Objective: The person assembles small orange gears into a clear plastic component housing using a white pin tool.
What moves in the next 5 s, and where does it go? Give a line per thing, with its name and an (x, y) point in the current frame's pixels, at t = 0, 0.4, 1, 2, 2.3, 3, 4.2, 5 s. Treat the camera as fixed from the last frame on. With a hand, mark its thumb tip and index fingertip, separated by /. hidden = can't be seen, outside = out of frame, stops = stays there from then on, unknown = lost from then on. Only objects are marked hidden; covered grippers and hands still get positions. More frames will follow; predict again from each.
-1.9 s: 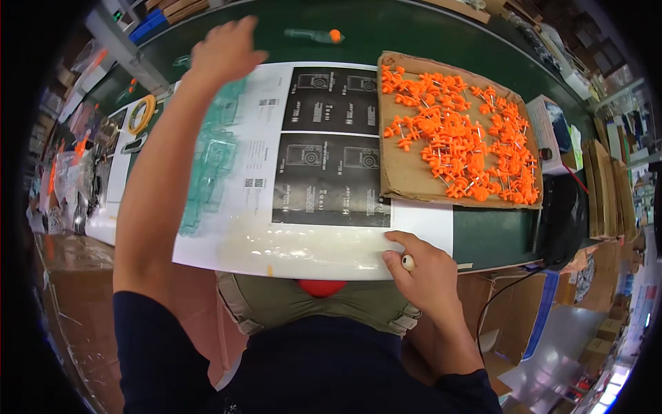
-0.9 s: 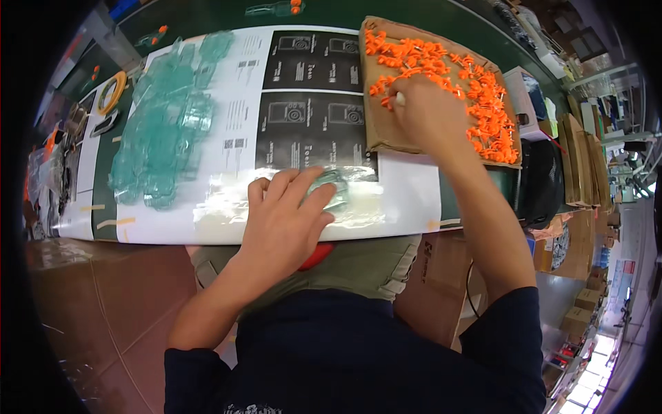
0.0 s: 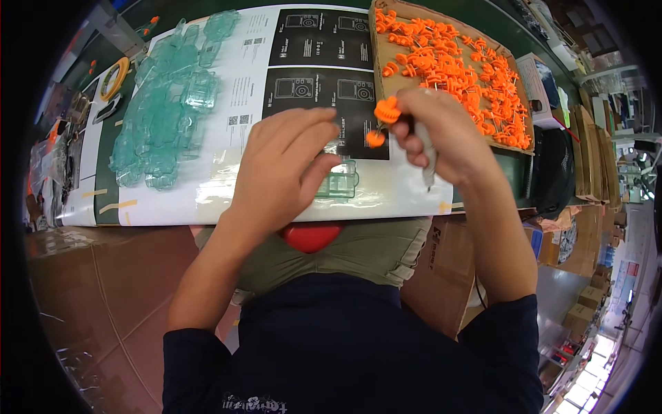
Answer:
white pin tool: (425, 153) (415, 162) (404, 189) (384, 193) hidden hidden (390, 190) (448, 259)
clear green plastic housing: (331, 180) (331, 180) (331, 180) (328, 182) (338, 184) (343, 178) (331, 185) (317, 177)
orange gear axle: (382, 122) (363, 172) (371, 189) (347, 179) (349, 178) (349, 176) (346, 184) (335, 173)
left hand: (330, 161)/(341, 137) (356, 192)/(361, 148) (364, 214)/(359, 163) (338, 194)/(347, 159) (342, 195)/(345, 162) (343, 195)/(345, 161) (334, 199)/(338, 161) (311, 196)/(312, 160)
right hand: (398, 98)/(394, 115) (399, 112)/(397, 142) (526, 144)/(493, 192) (462, 137)/(447, 180) (435, 136)/(410, 176) (400, 103)/(396, 148) (395, 133)/(383, 155) (431, 244)/(425, 241)

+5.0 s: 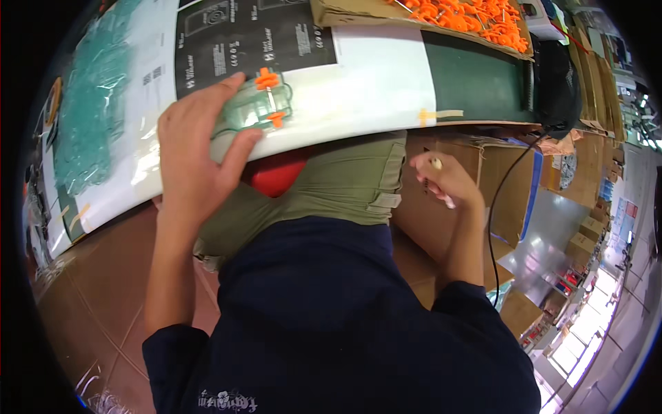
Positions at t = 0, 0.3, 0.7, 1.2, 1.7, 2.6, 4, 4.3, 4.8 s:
white pin tool: (442, 183) (400, 187) (403, 183) (389, 221) (399, 201) hidden (407, 164) (223, 20) (178, 49)
clear green plastic housing: (248, 107) (249, 105) (243, 93) hidden hidden hidden hidden hidden hidden
orange gear axle: (271, 97) (271, 96) (265, 82) hidden hidden hidden hidden hidden hidden
left hand: (249, 132)/(237, 89) (242, 132)/(232, 91) (239, 101)/(230, 55) unknown
right hand: (419, 166)/(412, 164) (400, 159)/(384, 164) (395, 154)/(390, 154) (370, 226)/(383, 209) (380, 201)/(388, 197) (369, 209)/(360, 206) (392, 181)/(381, 179) (394, 211)/(384, 208) (375, 164)/(366, 158)

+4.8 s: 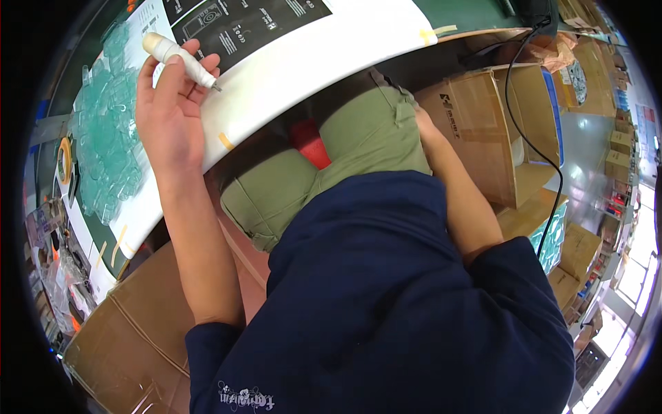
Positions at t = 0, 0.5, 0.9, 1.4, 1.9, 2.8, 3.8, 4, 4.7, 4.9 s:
white pin tool: (181, 60) (182, 66) (202, 48) hidden hidden (211, 55) (232, 68) (260, 47) outside outside
clear green plastic housing: hidden hidden hidden hidden hidden hidden hidden hidden (128, 77) outside
left hand: (178, 63)/(169, 54) (179, 68)/(166, 57) (207, 43)/(194, 33) (199, 73)/(173, 54) (296, 257)/(274, 250) (318, 279)/(312, 265) (97, 147)/(77, 142) (94, 147)/(80, 149) (133, 96)/(114, 70) (211, 49)/outside
right hand: (398, 117)/(388, 115) (392, 103)/(384, 97) (401, 114)/(400, 100) (402, 127)/(397, 109) (430, 137)/(426, 134) (283, 222)/(272, 225) (245, 43)/(224, 40) (267, 50)/(246, 39) outside outside

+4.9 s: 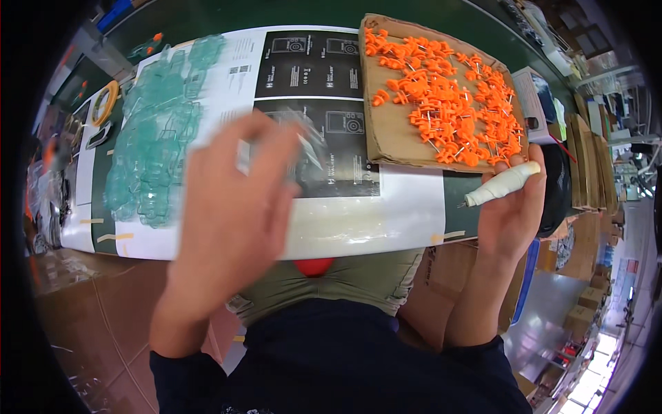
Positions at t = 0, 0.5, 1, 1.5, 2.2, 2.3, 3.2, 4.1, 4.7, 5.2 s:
white pin tool: (503, 184) (411, 80) (430, 111) (412, 190) (391, 221) (390, 221) (411, 228) (363, 222) (355, 222) (360, 219)
clear green plastic housing: (300, 143) (346, 209) (327, 224) (327, 224) (327, 224) (327, 224) (341, 227) (344, 230) stops
orange gear axle: hidden hidden (372, 135) (347, 202) (356, 219) (356, 221) (351, 226) stops
left hand: (282, 189)/(302, 136) (335, 231)/(352, 201) (324, 188)/(330, 146) (333, 236)/(328, 177) (348, 241)/(356, 198) (347, 242)/(355, 199) (337, 240)/(353, 205) (342, 239)/(351, 212) stops
right hand: (532, 174)/(527, 144) (409, 82)/(412, 87) (388, 117)/(393, 109) (366, 193)/(358, 179) (499, 185)/(471, 233) (499, 187)/(471, 235) (484, 181)/(448, 216) (469, 208)/(427, 244) (457, 237)/(418, 258) (447, 177)/(423, 226)

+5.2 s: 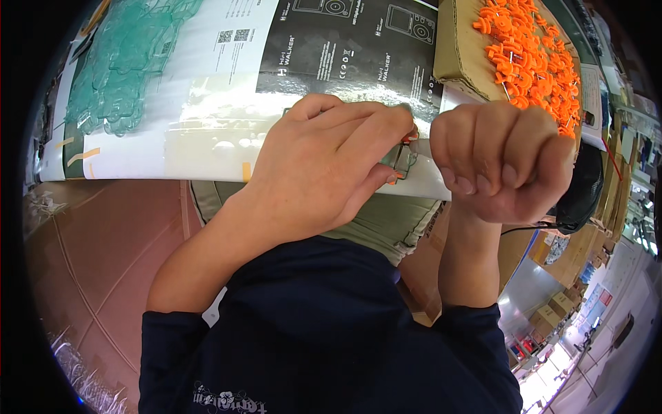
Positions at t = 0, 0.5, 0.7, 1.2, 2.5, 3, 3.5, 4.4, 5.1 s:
white pin tool: (423, 147) (438, 164) (422, 176) hidden (479, 208) (335, 326) (255, 386) (515, 44) (533, 127)
clear green plastic housing: (393, 155) (403, 152) (401, 150) (406, 141) (374, 50) hidden hidden hidden hidden
orange gear axle: (400, 156) (401, 156) (399, 157) (394, 174) (395, 54) hidden hidden hidden hidden
clear green plastic housing: hidden hidden hidden hidden hidden hidden hidden (381, 161) (366, 149)
left hand: (382, 170)/(405, 135) (382, 167)/(397, 134) (383, 166)/(395, 133) (374, 162)/(398, 132) (352, 72)/(378, 16) unknown
right hand: (570, 138)/(514, 185) (572, 163)/(521, 211) (570, 189)/(511, 229) (519, 249)/(454, 254) (438, 190)/(443, 154) outside (276, 401)/(275, 386) (507, 33)/(514, 29) (518, 61)/(495, 62)

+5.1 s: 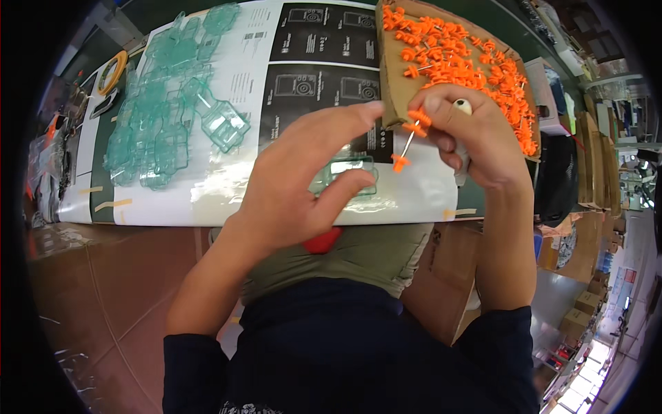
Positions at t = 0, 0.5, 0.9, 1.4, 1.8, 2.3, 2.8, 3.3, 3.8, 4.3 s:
white pin tool: (461, 140) (415, 187) (409, 197) (408, 195) (415, 197) (383, 171) (372, 163) (385, 187) (367, 186) (381, 181)
clear green plastic housing: (336, 176) (336, 176) (336, 176) (336, 176) (346, 183) (351, 183) (358, 183) (360, 184) (365, 177) (361, 181)
orange gear axle: (410, 141) (368, 186) (372, 197) (374, 200) (363, 178) stops
left hand: (361, 172)/(373, 128) (357, 214)/(358, 159) (356, 223)/(361, 168) (358, 226)/(363, 171) (354, 199)/(363, 154) (351, 195)/(363, 156) (353, 196)/(362, 158) stops
right hand: (433, 93)/(419, 101) (534, 131)/(506, 183) (555, 173)/(510, 218) (563, 187)/(512, 218) (541, 191)/(493, 211) (490, 122)/(449, 170) (462, 102)/(441, 159) (488, 136)/(460, 194) (481, 163)/(435, 215) (471, 115)/(442, 176)

